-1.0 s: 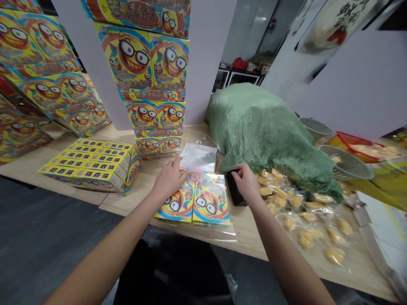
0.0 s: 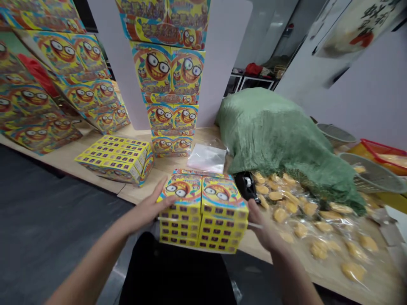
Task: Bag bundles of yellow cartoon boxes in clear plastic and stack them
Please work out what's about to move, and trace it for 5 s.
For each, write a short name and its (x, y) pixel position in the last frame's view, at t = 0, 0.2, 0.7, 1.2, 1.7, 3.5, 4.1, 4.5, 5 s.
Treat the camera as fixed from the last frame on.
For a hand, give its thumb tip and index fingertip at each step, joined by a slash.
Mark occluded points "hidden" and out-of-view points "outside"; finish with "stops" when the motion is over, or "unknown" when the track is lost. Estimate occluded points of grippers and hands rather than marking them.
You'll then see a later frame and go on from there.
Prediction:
bundle of yellow cartoon boxes: (203, 212) (199, 204) (196, 185) (197, 190) (197, 190) (194, 192) (195, 185) (204, 193) (203, 197)
clear plastic bag: (203, 222) (203, 229) (195, 193) (197, 197) (202, 183) (197, 196) (198, 187) (205, 190) (204, 195)
left hand: (175, 196)/(174, 179) (177, 174)/(175, 164) (179, 215)/(189, 193) (169, 202)/(178, 198) (184, 172)/(183, 170) (175, 205)/(178, 205) (168, 172)/(173, 161) (174, 217)/(184, 202) (218, 167)/(216, 168)

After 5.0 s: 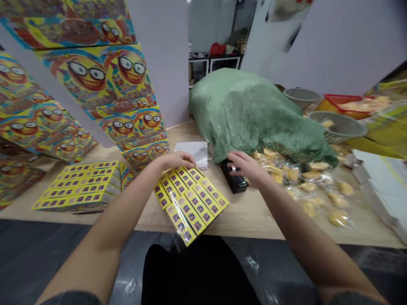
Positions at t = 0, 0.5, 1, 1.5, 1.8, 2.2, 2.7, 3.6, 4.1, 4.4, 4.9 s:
bundle of yellow cartoon boxes: (189, 202) (175, 198) (171, 197) (177, 194) (179, 188) (187, 189) stops
clear plastic bag: (189, 200) (177, 193) (167, 198) (172, 192) (172, 185) (186, 202) (188, 215) (185, 195) (183, 195) (184, 194) (184, 190)
right hand: (227, 160)/(225, 160) (202, 195)/(211, 169) (186, 213)/(184, 176) (187, 168)/(188, 173) (197, 164)/(195, 167) (219, 216)/(215, 217) (228, 228)/(221, 228) (217, 180)/(213, 184) (216, 202)/(211, 188) (212, 181)/(209, 183) (209, 176)/(209, 177)

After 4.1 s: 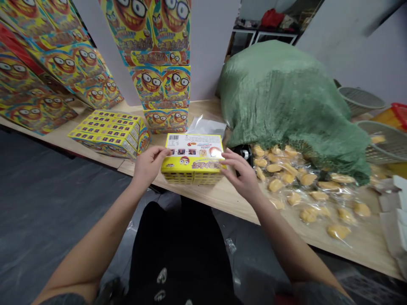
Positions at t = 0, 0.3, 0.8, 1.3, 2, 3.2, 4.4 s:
left hand: (168, 150)/(171, 154) (169, 150)/(171, 152) (170, 148)/(167, 149) (169, 145)/(167, 148) (169, 144)/(169, 148) (162, 142)/(161, 132) (154, 139)/(174, 142)
right hand: (222, 172)/(221, 159) (224, 153)/(220, 156) (222, 150)/(221, 151) (221, 145)/(220, 148) (221, 144)/(221, 148) (227, 139)/(230, 135) (236, 148)/(221, 141)

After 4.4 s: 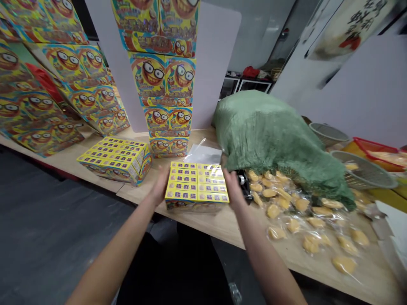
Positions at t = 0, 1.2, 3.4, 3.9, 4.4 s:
bundle of yellow cartoon boxes: (197, 186) (193, 188) outside outside outside
clear plastic bag: (197, 186) (193, 188) outside outside outside
left hand: (160, 166)/(177, 168) (171, 194)/(170, 188) outside unknown
right hand: (234, 175)/(219, 168) (218, 191)/(216, 192) outside unknown

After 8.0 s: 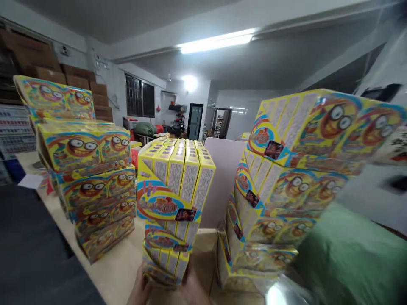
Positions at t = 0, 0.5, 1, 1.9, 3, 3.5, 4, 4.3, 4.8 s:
stack of yellow cartoon box bundles: (173, 216) (208, 221) (197, 213) (208, 224) stops
right hand: (189, 249)/(171, 253) (218, 282)/(200, 273) outside outside outside unknown

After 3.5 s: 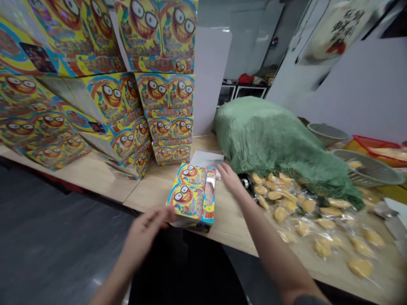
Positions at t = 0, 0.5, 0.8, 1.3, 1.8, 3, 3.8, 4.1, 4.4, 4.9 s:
bundle of yellow cartoon boxes: (193, 197) (196, 205) (201, 196) (189, 210) stops
clear plastic bag: (207, 161) (205, 158) (207, 158) (125, 221) outside (96, 286) (98, 286) (93, 303) outside outside
left hand: (171, 208)/(174, 203) (186, 234)/(180, 220) (196, 237)/(193, 218) (84, 194)/(132, 179) (82, 285)/(100, 259) (128, 248)/(136, 236) (123, 258)/(120, 235) (97, 248)/(102, 236) (99, 249)/(104, 243) (103, 244)/(108, 244)

